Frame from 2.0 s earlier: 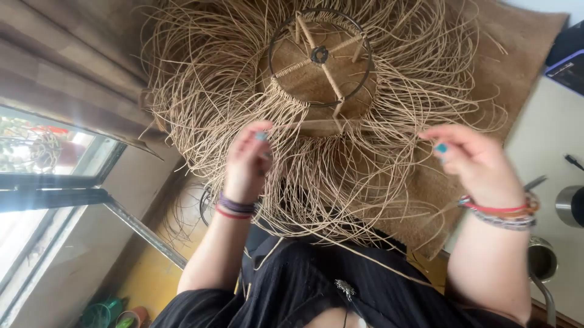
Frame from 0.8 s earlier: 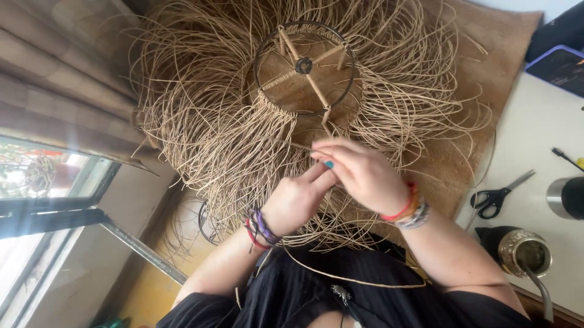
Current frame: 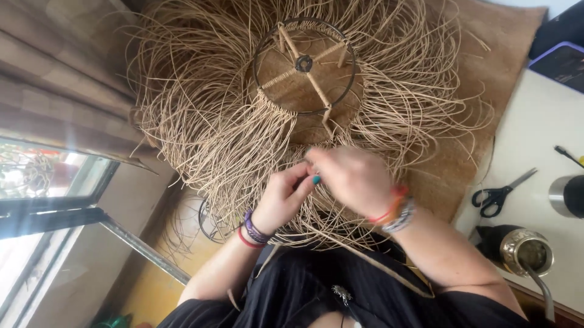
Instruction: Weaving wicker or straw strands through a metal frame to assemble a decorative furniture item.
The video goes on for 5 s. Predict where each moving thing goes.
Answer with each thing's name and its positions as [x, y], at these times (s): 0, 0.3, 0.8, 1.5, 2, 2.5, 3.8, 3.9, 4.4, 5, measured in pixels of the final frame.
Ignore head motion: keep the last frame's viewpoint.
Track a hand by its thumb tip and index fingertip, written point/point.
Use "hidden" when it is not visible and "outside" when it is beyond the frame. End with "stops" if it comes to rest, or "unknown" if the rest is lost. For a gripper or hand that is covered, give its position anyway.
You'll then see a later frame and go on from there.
tan wicker strand: [313, 164] [332, 152] [306, 168] [314, 135] [306, 154] [310, 160] [335, 163] [334, 155] [316, 145] [341, 137]
left hand: [314, 176]/[320, 180] [283, 173]/[292, 168] [311, 176]/[310, 169] [280, 158]/[280, 155] [277, 136]/[298, 127] [302, 155]/[311, 148] [305, 167]/[313, 170] [283, 158]/[292, 164] [262, 158]/[266, 157] [259, 141]/[255, 110]
right hand: [330, 151]/[323, 145] [378, 127]/[368, 118] [326, 168]/[313, 165] [371, 142]/[358, 142] [328, 169]/[323, 168] [326, 176]/[322, 183] [364, 161]/[361, 161] [385, 151]/[380, 152] [371, 141]/[365, 138] [363, 127]/[346, 128]

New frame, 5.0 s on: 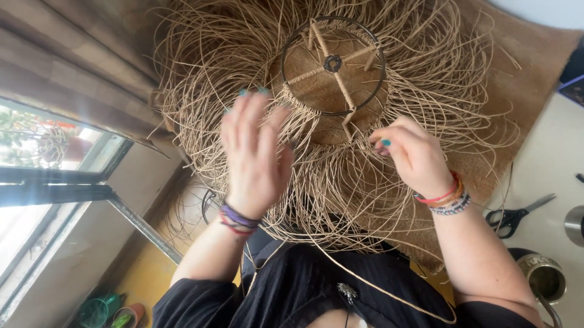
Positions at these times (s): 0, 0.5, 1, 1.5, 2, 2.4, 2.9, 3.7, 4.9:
tan wicker strand: [365, 142] [326, 121] [346, 128] [351, 123] [344, 122] [337, 120] [333, 121] [333, 123] [316, 128]
left hand: [285, 138]/[287, 107] [319, 148]/[324, 113] [344, 162]/[340, 161] [349, 110]/[352, 111] [282, 95]/[272, 52] [279, 150]/[287, 139] [248, 147]/[235, 110] [320, 78]/[319, 85] [307, 139]/[310, 152]
right hand: [388, 135]/[371, 134] [336, 108]/[336, 109] [353, 139]/[339, 138] [359, 128]/[356, 122] [345, 139]/[337, 140] [340, 138]/[330, 142] [336, 138]/[327, 140] [339, 137]/[341, 143] [324, 118]/[319, 102]

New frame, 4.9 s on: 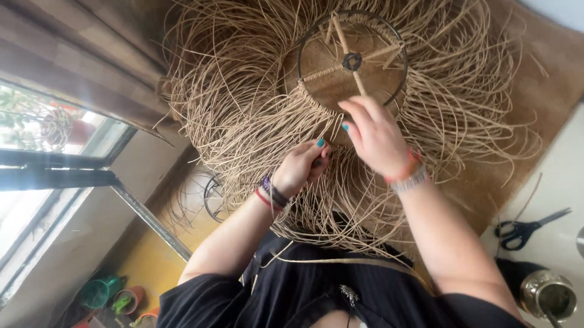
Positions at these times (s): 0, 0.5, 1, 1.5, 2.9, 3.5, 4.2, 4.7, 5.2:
tan wicker strand: [333, 130] [310, 138] hidden hidden hidden hidden hidden hidden hidden
tan wicker strand: hidden hidden [386, 178] [398, 177] [356, 176] [361, 171] [382, 130] [344, 165] [358, 169]
left hand: [323, 141]/[325, 155] [263, 156]/[292, 156] [377, 199]/[366, 195] [329, 188]/[327, 203] [333, 186]/[338, 192] [316, 180]/[324, 187] [289, 136]/[305, 145] [317, 139]/[338, 140] [230, 120]/[248, 114]
right hand: [343, 120]/[339, 103] [338, 118]/[338, 111] [399, 161]/[393, 153] [489, 114]/[470, 120] [378, 155]/[373, 151] [415, 141]/[409, 140] [407, 155]/[397, 157] [371, 177]/[361, 176] [414, 183]/[411, 179]

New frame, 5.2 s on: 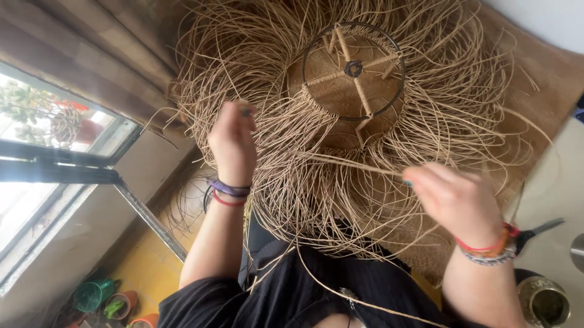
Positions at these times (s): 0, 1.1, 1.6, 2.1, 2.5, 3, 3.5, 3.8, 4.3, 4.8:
tan wicker strand: [356, 165] [345, 154] [333, 165] [348, 145] [348, 121] [362, 129] [369, 128] [366, 128] [363, 125] [360, 126]
left hand: [237, 116]/[254, 111] [277, 159]/[283, 159] [267, 172]/[269, 175] [353, 177]/[361, 171] [340, 158]/[347, 123] [354, 152]/[349, 151] [365, 126]/[365, 128] [367, 114]/[365, 110] [249, 42]/[287, 49] [238, 106]/[241, 80]
right hand: [409, 180]/[406, 176] [409, 157]/[413, 157] [400, 165]/[395, 167] [374, 145]/[362, 146] [353, 109]/[352, 109] [368, 134]/[372, 117] [371, 140]/[369, 139] [373, 137]/[369, 134] [361, 147]/[351, 148] [361, 145]/[353, 142]

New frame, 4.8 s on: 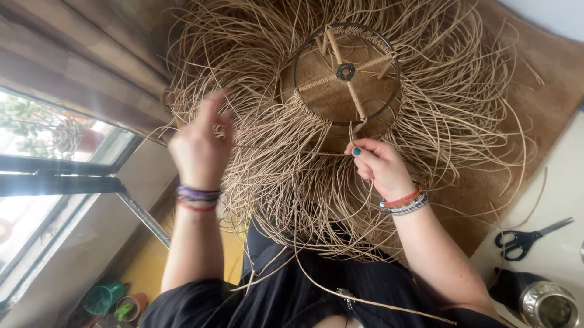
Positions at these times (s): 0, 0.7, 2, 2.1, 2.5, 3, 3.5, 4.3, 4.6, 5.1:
tan wicker strand: [351, 134] [353, 134] [330, 141] [321, 144] [297, 142] hidden hidden hidden hidden hidden
tan wicker strand: hidden hidden hidden hidden hidden [426, 209] [421, 172] [387, 158] [387, 164] [337, 179]
left hand: [225, 118]/[226, 93] [355, 126]/[349, 128] [310, 155]/[317, 165] [309, 165]/[315, 167] [243, 162]/[260, 161] [406, 227]/[385, 209] [383, 188]/[394, 184] [357, 211]/[368, 163] [358, 181]/[367, 153] [370, 189]/[374, 190]
right hand: [354, 151]/[345, 149] [357, 140]/[357, 145] [339, 172]/[334, 169] [341, 138]/[338, 121] [414, 135]/[396, 119] [469, 158]/[462, 148] [502, 164]/[482, 141] [423, 170]/[411, 166] [420, 167]/[409, 166] [352, 182]/[342, 177]

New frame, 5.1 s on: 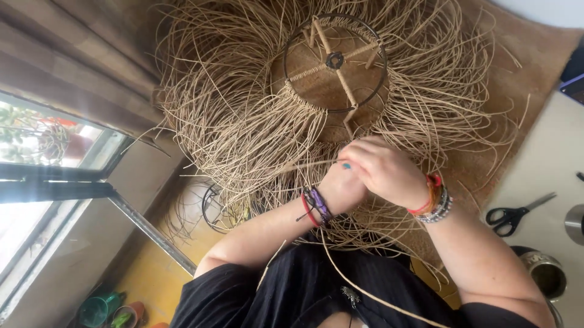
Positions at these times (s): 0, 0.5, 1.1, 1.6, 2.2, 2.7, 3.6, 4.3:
tan wicker strand: [333, 161] [354, 157] [373, 163] [351, 166] [345, 140] [366, 143] [335, 157] [358, 171]
left hand: [365, 170]/[369, 172] [367, 179]/[375, 181] [330, 178]/[331, 187] [336, 174]/[338, 183] [319, 146]/[321, 138] [319, 138]/[344, 122] [274, 115]/[286, 126] [357, 184]/[357, 156]
right hand: [349, 161]/[338, 157] [370, 165]/[368, 157] [430, 126]/[418, 129] [362, 144]/[358, 146] [374, 142]/[365, 144] [394, 146]/[382, 145] [387, 170]/[376, 163] [363, 171]/[359, 174]

